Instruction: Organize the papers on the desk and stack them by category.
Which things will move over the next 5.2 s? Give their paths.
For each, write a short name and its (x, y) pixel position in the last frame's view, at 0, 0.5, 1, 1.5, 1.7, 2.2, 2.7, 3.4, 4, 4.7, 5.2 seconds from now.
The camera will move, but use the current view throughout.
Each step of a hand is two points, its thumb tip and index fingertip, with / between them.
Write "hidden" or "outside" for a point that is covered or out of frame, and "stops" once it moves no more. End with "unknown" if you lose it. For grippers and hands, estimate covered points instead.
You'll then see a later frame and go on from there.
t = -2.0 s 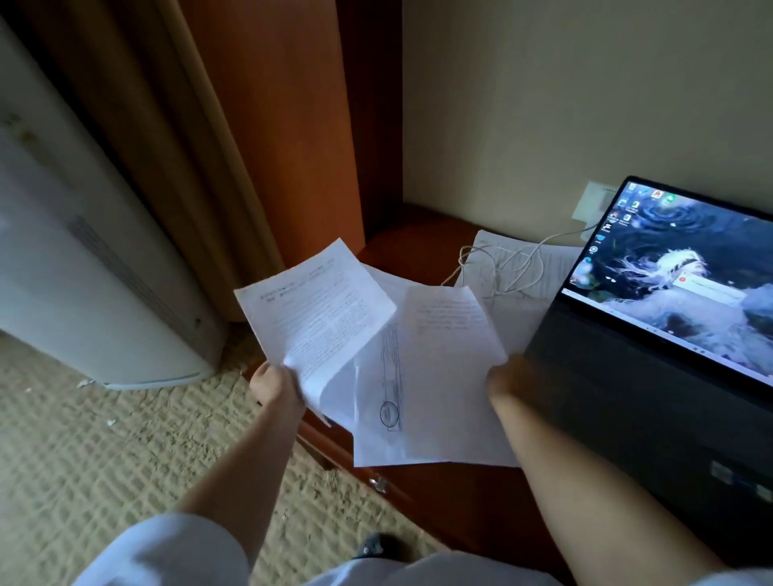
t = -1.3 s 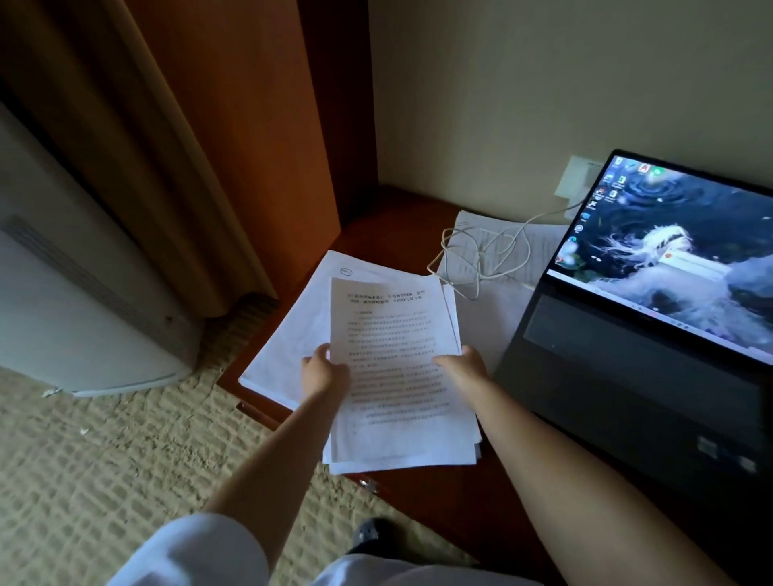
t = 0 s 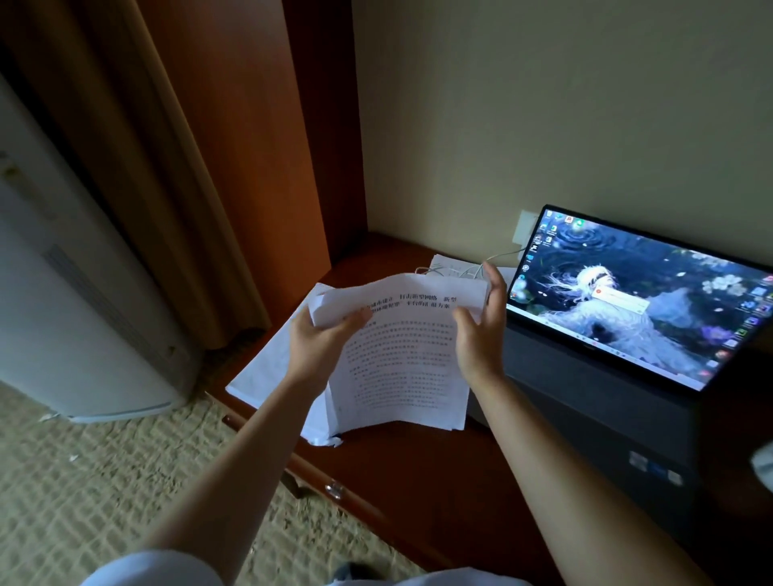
printed papers with bold title: (396, 353) (388, 339) (289, 339) (296, 330) (297, 332) (303, 330) stops
white sheet with red stamps: (440, 347) (440, 347) (440, 347) (440, 347) (440, 347) (440, 347) (444, 336) (367, 295) (318, 354) (319, 352) (325, 342)
left hand: (369, 313)/(353, 301) (358, 351)/(358, 353) (257, 340)/(267, 336) (280, 335)/(294, 320) (280, 338)/(288, 322) (320, 349)/(327, 337) (415, 349)/(419, 347) (318, 309)/(329, 313) (248, 375)/(247, 372) (317, 354)/(330, 345) (311, 328)/(318, 333)
right hand: (455, 310)/(476, 265) (435, 360)/(430, 346) (354, 359)/(352, 350) (354, 364)/(370, 351) (358, 365)/(368, 354) (404, 370)/(417, 346) (420, 348)/(419, 355) (378, 351)/(387, 350) (346, 376)/(344, 370) (354, 367)/(356, 358) (360, 331)/(361, 329)

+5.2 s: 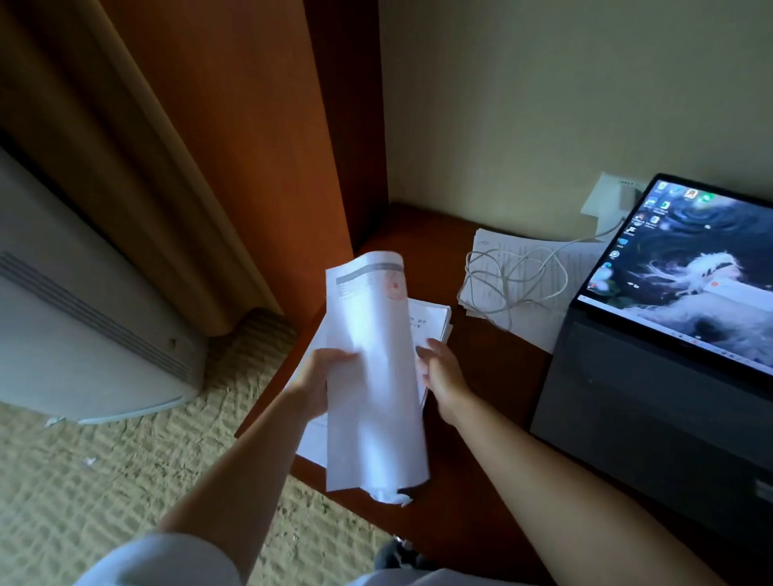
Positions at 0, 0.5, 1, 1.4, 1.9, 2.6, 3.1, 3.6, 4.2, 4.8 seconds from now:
white sheet with red stamps: (374, 369) (368, 386) (371, 383) (360, 363) stops
paper-clipped printed document: (529, 284) (529, 284) (529, 284) (529, 284) (527, 273) (533, 269) (525, 276) (495, 253) (452, 254) (404, 339)
left hand: (359, 358)/(367, 361) (320, 346)/(318, 338) (330, 340)/(313, 315) (380, 336)/(393, 329) (474, 300)/(470, 288) (503, 281)/(496, 278) (523, 311)/(520, 305) (451, 274)/(450, 271) (400, 280)/(414, 268) (325, 337)/(336, 324)
right hand: (414, 349)/(412, 343) (418, 375)/(414, 379) (425, 368)/(430, 376) (458, 345)/(455, 342) (517, 314)/(539, 291) (533, 312)/(523, 318) (538, 362)/(546, 329) (548, 360)/(549, 337) (544, 353)/(547, 334) (486, 376)/(497, 369)

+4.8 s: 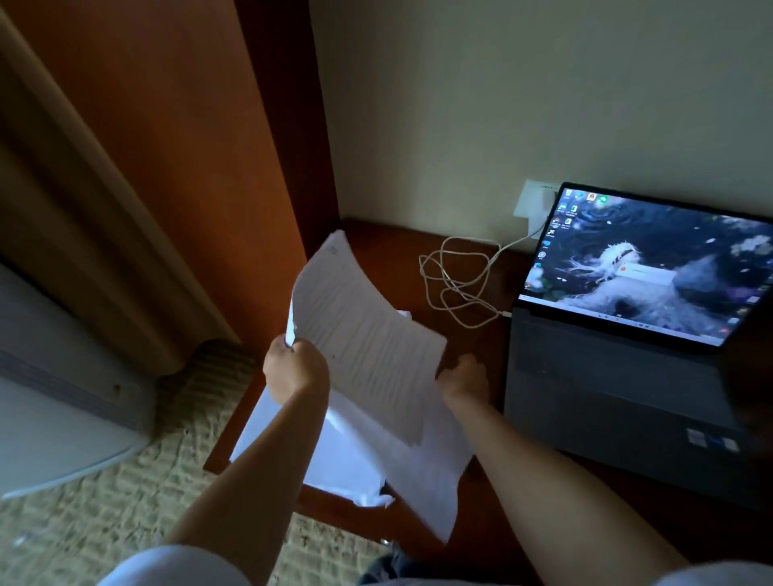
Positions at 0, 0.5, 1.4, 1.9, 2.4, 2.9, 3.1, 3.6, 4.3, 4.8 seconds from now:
paper-clipped printed document: (368, 344) (419, 428) (519, 451) (522, 451) (494, 504) (500, 512) (499, 491) (519, 424) (534, 464) (522, 430)
left hand: (291, 350)/(301, 338) (331, 375)/(348, 378) (443, 403)/(434, 379) (404, 425)/(376, 381) (404, 455)/(416, 450) (420, 480)/(426, 451) (425, 448)/(431, 436) (441, 393)/(449, 378) (495, 452)/(460, 402) (472, 423)/(440, 390)
right hand: (448, 371)/(457, 364) (448, 377)/(460, 369) (581, 412)/(568, 408) (576, 412)/(570, 401) (532, 440)/(526, 413) (528, 455)/(525, 417) (520, 415)/(537, 381) (561, 368)/(571, 343) (567, 391)/(567, 384) (558, 367)/(560, 354)

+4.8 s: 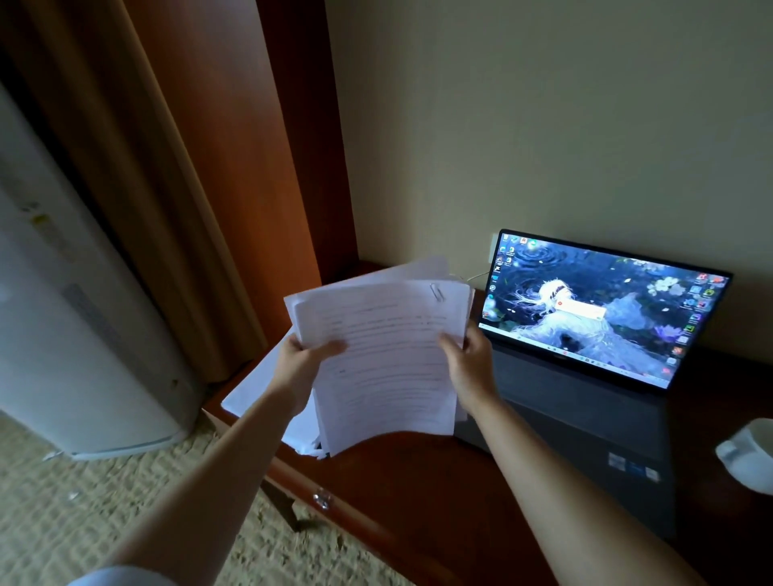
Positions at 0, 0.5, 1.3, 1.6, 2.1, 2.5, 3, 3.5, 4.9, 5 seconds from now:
paper-clipped printed document: (384, 362) (385, 372) (319, 355) (314, 371) (306, 372) (297, 379) (290, 294) (281, 303) (295, 307) (297, 307)
left hand: (351, 353)/(341, 334) (355, 368)/(339, 349) (275, 350)/(284, 340) (290, 357)/(277, 355) (283, 367)/(292, 359) (272, 372)/(278, 364) (262, 317)/(267, 303) (260, 283)/(245, 270) (278, 311)/(265, 301) (279, 313)/(265, 302)
right hand: (437, 339)/(439, 329) (434, 372)/(437, 360) (361, 362)/(363, 358) (343, 373)/(369, 374) (333, 363)/(351, 373) (328, 366)/(347, 366) (323, 286)/(335, 278) (322, 258)/(341, 248) (313, 303)/(320, 294) (314, 305)/(322, 295)

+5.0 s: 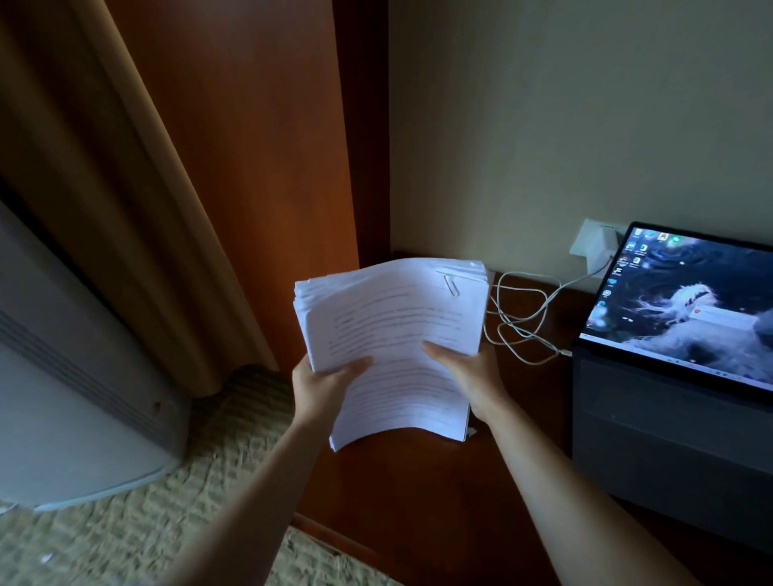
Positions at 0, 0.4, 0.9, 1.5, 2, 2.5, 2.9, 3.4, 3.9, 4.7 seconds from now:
paper-clipped printed document: (396, 353) (396, 341) (458, 444) (561, 529) outside outside outside outside outside outside
left hand: (369, 362)/(347, 349) (374, 356)/(357, 350) (458, 441)/(452, 433) outside outside outside outside outside outside outside
right hand: (422, 349)/(430, 333) (421, 352)/(430, 341) (542, 430)/(535, 389) outside/(756, 538) outside outside outside outside outside outside

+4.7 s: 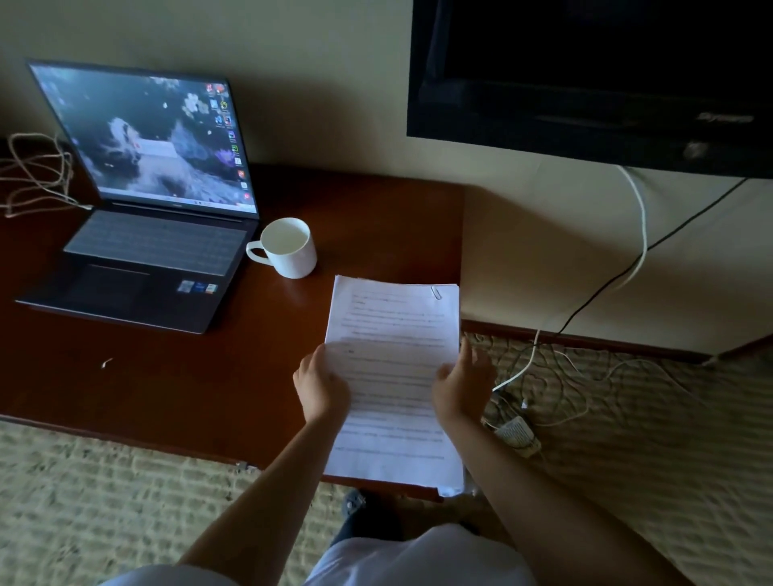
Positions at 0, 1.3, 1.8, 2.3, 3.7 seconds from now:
white mug: (287, 246) (339, 217) (414, 191) (433, 178) (429, 181)
left hand: (320, 379)/(336, 352) (329, 241)/(324, 243) (394, 205)/(390, 199) (410, 189)/(411, 182) (327, 348)/(330, 333)
right hand: (448, 367)/(461, 343) (342, 240)/(362, 211) (424, 221)/(440, 195) (430, 209)/(447, 179) (427, 351)/(449, 325)

